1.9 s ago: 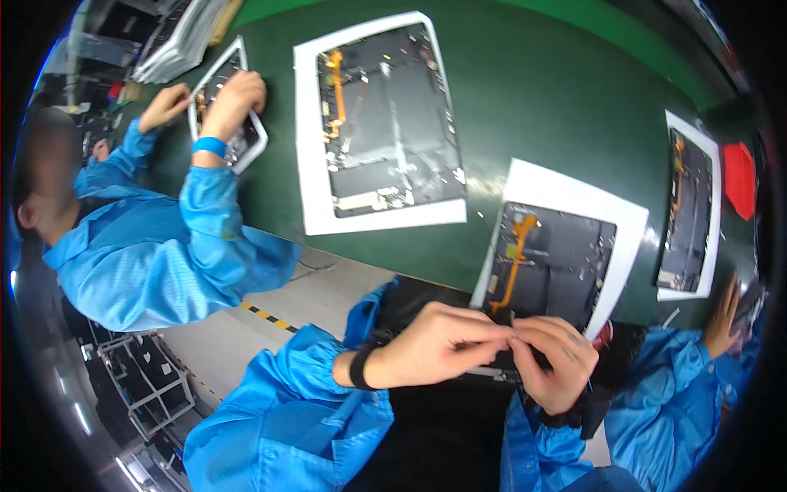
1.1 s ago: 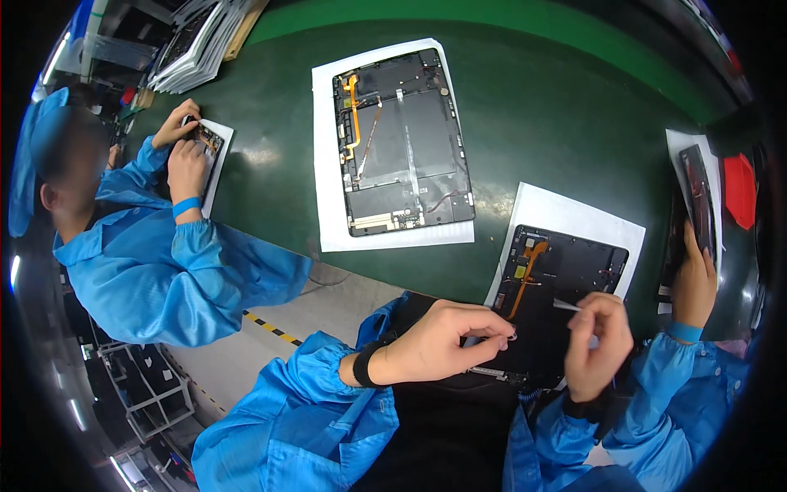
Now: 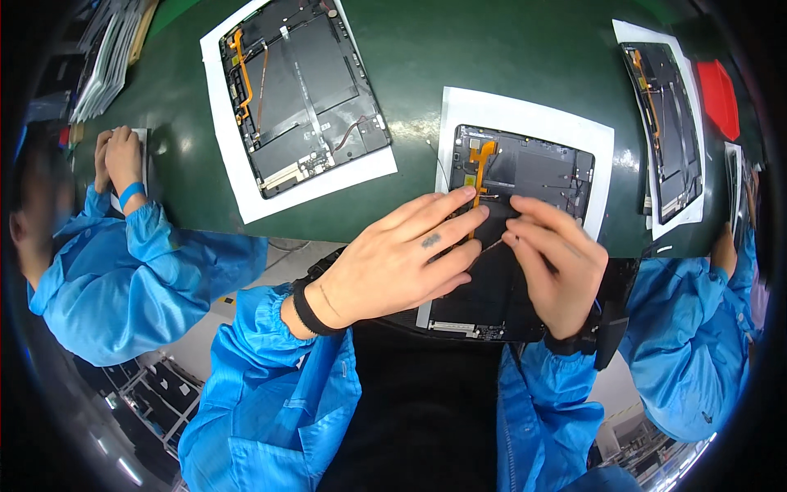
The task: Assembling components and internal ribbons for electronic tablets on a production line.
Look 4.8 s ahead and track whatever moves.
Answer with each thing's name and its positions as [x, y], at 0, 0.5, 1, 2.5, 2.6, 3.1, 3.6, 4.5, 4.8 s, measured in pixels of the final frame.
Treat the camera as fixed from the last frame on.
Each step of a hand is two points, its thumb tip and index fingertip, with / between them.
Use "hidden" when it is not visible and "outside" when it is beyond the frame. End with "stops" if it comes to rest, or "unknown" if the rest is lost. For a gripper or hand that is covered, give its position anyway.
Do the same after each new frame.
left hand: [459, 277]/[470, 249] [458, 280]/[469, 252] [453, 283]/[481, 257] [313, 145]/[305, 104] [315, 148]/[306, 105] [321, 157]/[314, 104] [319, 171]/[316, 121] [488, 251]/[493, 248] [489, 256]/[496, 248]
right hand: [513, 237]/[514, 221] [519, 213]/[527, 203] [520, 209]/[529, 202] [524, 209]/[536, 175] [525, 206]/[535, 175] [527, 205]/[533, 178] [585, 241]/[590, 223] [516, 241]/[535, 208] [520, 226]/[527, 193]

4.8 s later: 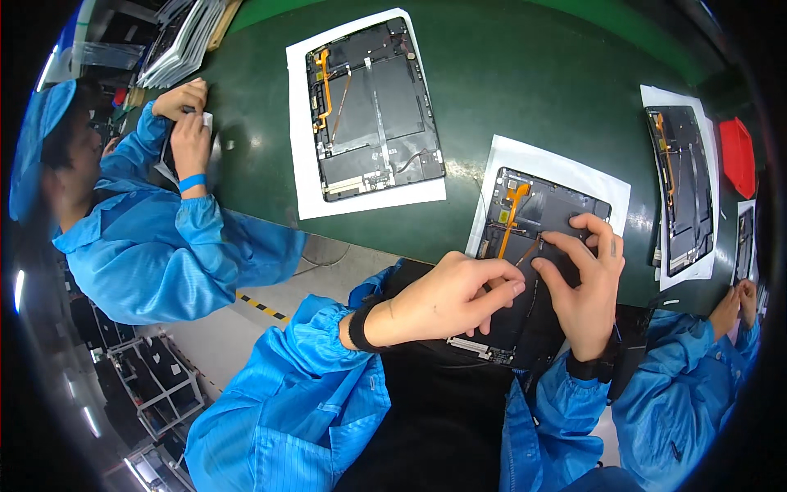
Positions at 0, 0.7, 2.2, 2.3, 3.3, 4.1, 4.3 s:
left hand: [513, 289]/[519, 285] [511, 335]/[527, 323] [478, 347]/[507, 320] [474, 348]/[506, 320] [459, 338]/[518, 331] [454, 341]/[519, 332] [467, 352]/[518, 329]
right hand: [543, 268]/[553, 240] [519, 343]/[535, 327] [555, 315]/[550, 293] [559, 302]/[554, 280] [554, 240]/[561, 228] unknown

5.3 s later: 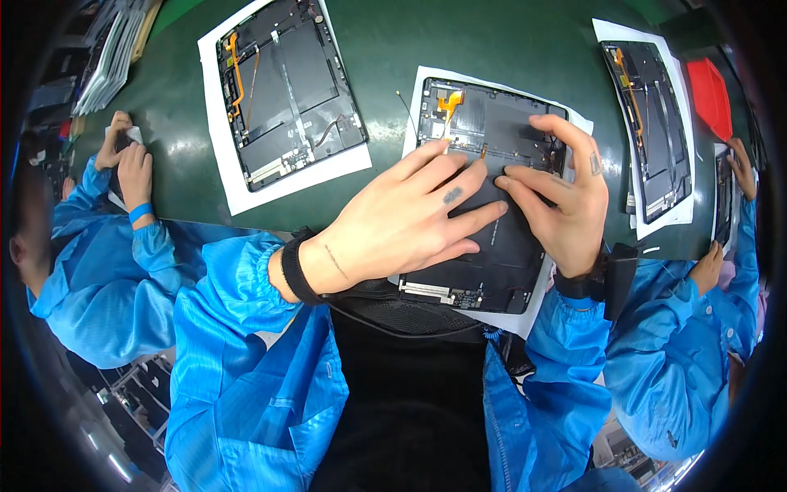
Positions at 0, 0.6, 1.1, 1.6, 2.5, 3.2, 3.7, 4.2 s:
black tablet housing on white sheet: [487, 194] [493, 197] [480, 190] [456, 220] [111, 163] stops
black tablet housing on white sheet: [722, 197] [722, 197] [722, 197] [722, 197] [696, 129] [485, 226] [478, 210] [478, 210]
left hand: [465, 246]/[498, 212] [469, 239]/[497, 177] [386, 267]/[378, 248] [364, 261]/[369, 245] [484, 264]/[510, 225] [431, 286]/[426, 211] [436, 288]/[453, 261] [437, 280]/[459, 265]
right hand: [517, 182]/[519, 166] [517, 164]/[526, 135] [525, 146]/[535, 115] [640, 218]/[651, 202] [691, 229]/[692, 223] [504, 191]/[513, 165] [483, 228]/[492, 218] [454, 281]/[456, 261]

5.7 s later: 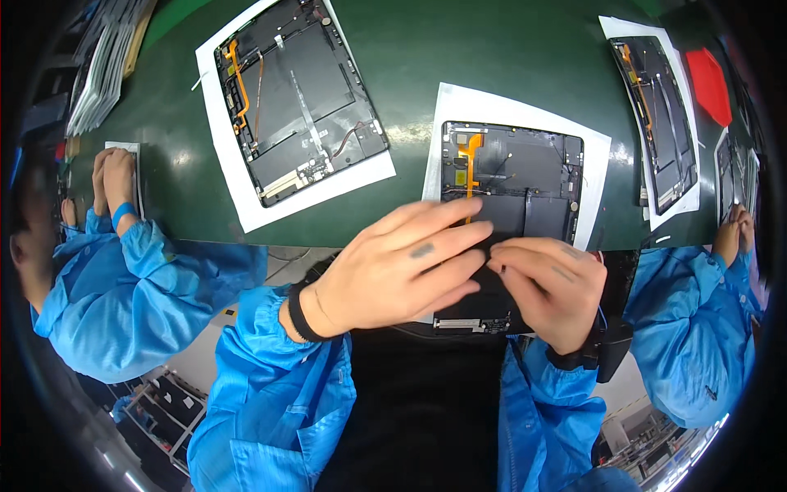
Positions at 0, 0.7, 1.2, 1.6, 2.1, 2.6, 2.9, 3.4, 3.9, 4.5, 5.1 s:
white adhesive backing strip: hidden hidden hidden hidden hidden [523, 282] [520, 276] [512, 272] [541, 291] hidden hidden
left hand: [467, 281]/[476, 256] [453, 285]/[476, 251] [452, 283]/[480, 245] [468, 262]/[498, 217] [479, 253]/[506, 193] [505, 314]/[519, 298] [499, 311]/[510, 298] [488, 313]/[512, 293] [474, 349]/[492, 342] [475, 397]/[496, 389] [468, 311]/[488, 269]
right hand: [494, 269]/[491, 254] [515, 201]/[524, 192] [513, 201]/[523, 192] [515, 199]/[524, 190] [539, 201]/[547, 176] [511, 312]/[520, 305] [508, 313]/[522, 295] [523, 305]/[524, 291] [561, 272]/[560, 269] [595, 310]/[601, 293] [542, 237]/[539, 217]

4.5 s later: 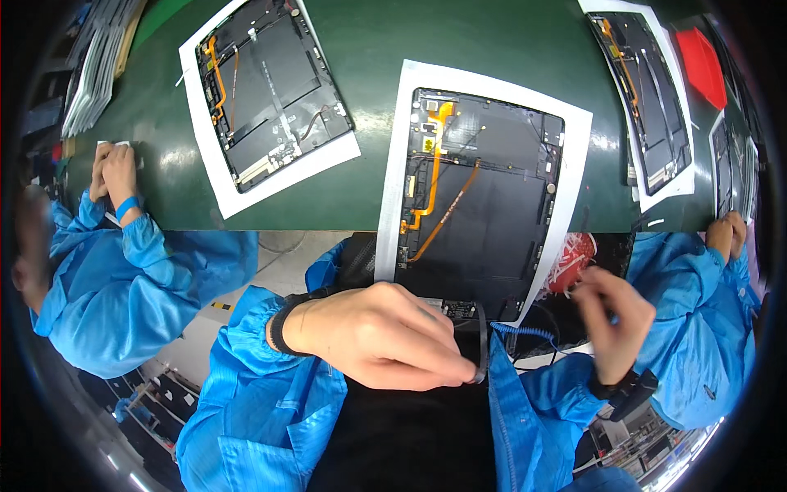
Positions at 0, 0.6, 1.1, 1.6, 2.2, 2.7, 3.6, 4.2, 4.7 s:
black tablet housing on white sheet: [477, 199] [481, 204] [480, 202] [479, 198] [479, 198] [475, 201] [471, 203] [268, 75] [268, 75]
pair of stacked tablet housings on white sheets: hidden hidden hidden hidden hidden hidden hidden [640, 95] [654, 103]
left hand: [445, 386]/[467, 379] [446, 296]/[465, 252] [438, 325]/[482, 296] [436, 326]/[478, 295] [444, 313]/[478, 282] [461, 225]/[490, 184] [410, 264]/[411, 246] [197, 148]/[181, 123] [544, 267]/[563, 226]
right hand: [584, 298]/[590, 279] [522, 218]/[516, 196] [506, 177]/[515, 171] [504, 171]/[512, 165] [503, 174]/[510, 166] [501, 167]/[509, 158] [585, 190]/[598, 169] [638, 204]/[645, 185] [641, 200]/[645, 195]

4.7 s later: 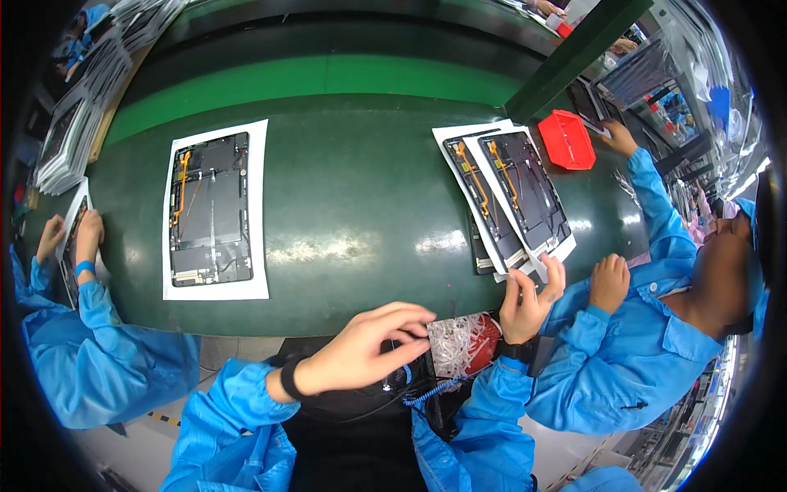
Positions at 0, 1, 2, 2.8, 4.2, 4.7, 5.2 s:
pair of stacked tablet housings on white sheets: [510, 197] [528, 193] [355, 311] stops
left hand: [421, 347]/[431, 316] [505, 229]/[507, 199] [300, 359]/[292, 333] [357, 372]/[370, 367] [354, 380]/[359, 368] [357, 382]/[364, 369] [354, 389]/[365, 377]
right hand: [514, 277]/[515, 272] [539, 341]/[550, 324] [393, 303]/[394, 294] [386, 357]/[383, 348] [366, 379]/[364, 360] [371, 375]/[369, 361] [370, 370]/[371, 363]

